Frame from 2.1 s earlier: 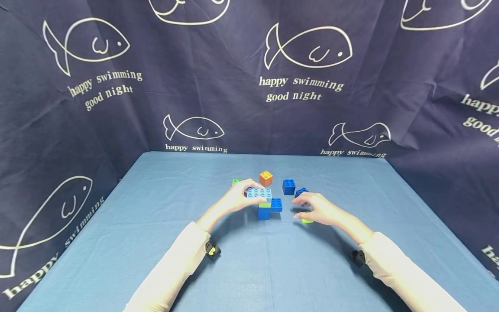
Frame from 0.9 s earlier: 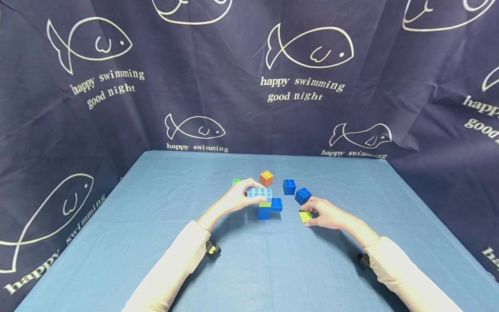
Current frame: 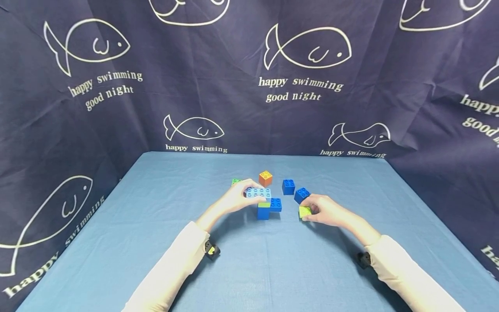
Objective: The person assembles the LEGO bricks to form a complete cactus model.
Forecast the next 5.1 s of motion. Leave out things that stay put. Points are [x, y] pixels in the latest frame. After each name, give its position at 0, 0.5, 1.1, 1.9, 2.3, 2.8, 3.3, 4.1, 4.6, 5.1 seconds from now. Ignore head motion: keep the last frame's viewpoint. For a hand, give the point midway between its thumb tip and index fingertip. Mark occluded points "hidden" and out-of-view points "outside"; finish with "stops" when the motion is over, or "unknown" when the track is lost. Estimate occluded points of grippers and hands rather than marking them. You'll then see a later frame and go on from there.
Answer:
lime green LEGO brick: [305, 212] [302, 207] [295, 203] [285, 200] stops
right hand: [307, 215] [304, 209] [298, 205] [289, 201] [286, 202] stops

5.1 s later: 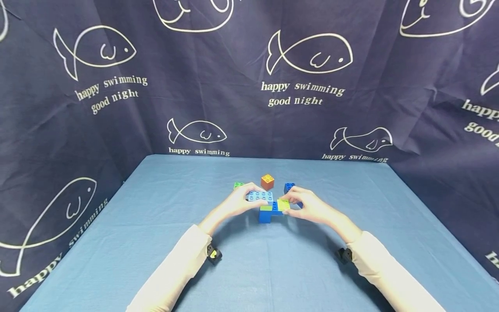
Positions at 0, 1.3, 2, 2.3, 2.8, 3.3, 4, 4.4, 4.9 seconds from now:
right hand: [288, 208] [305, 193] stops

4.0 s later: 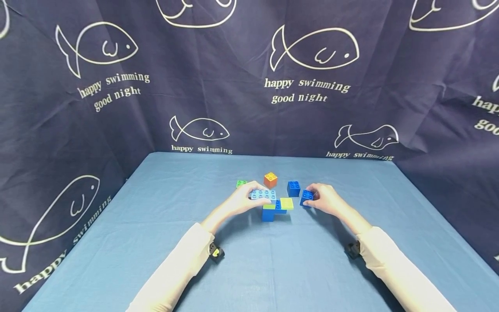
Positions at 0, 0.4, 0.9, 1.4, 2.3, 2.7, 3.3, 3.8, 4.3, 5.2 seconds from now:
dark blue square LEGO brick: [307, 198] [307, 198] [308, 195] [310, 193] [302, 192] [299, 194] [296, 196] stops
right hand: [311, 198] [310, 197] [311, 195] [314, 191] [305, 192] [303, 193] [299, 196] stops

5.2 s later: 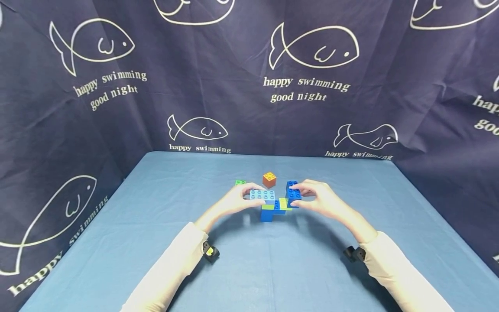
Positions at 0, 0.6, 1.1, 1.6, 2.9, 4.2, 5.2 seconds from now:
right hand: [297, 198] [297, 198] [303, 199] [305, 196] [297, 184] [297, 187] [297, 190]

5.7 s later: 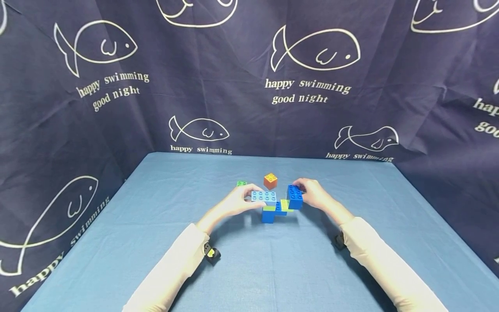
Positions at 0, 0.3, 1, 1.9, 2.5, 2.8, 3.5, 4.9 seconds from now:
dark blue square LEGO brick: [293, 188] [295, 188] [296, 182] [295, 174] [293, 174] [289, 174] [284, 177] [273, 188]
right hand: [300, 191] [301, 190] [300, 180] [299, 173] [298, 173] [294, 173] [287, 177] [277, 188]

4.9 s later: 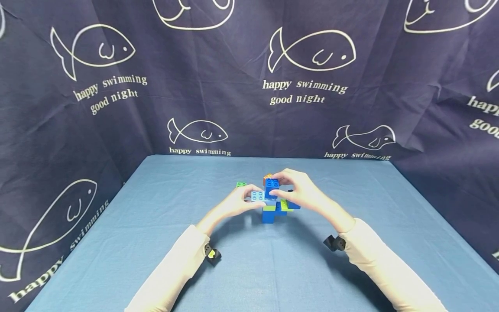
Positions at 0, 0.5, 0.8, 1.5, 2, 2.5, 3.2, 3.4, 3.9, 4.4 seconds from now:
right hand: [276, 188] [275, 190] [276, 191] [274, 191] [274, 192] [275, 191] [279, 183] [282, 178] [281, 176] [279, 175]

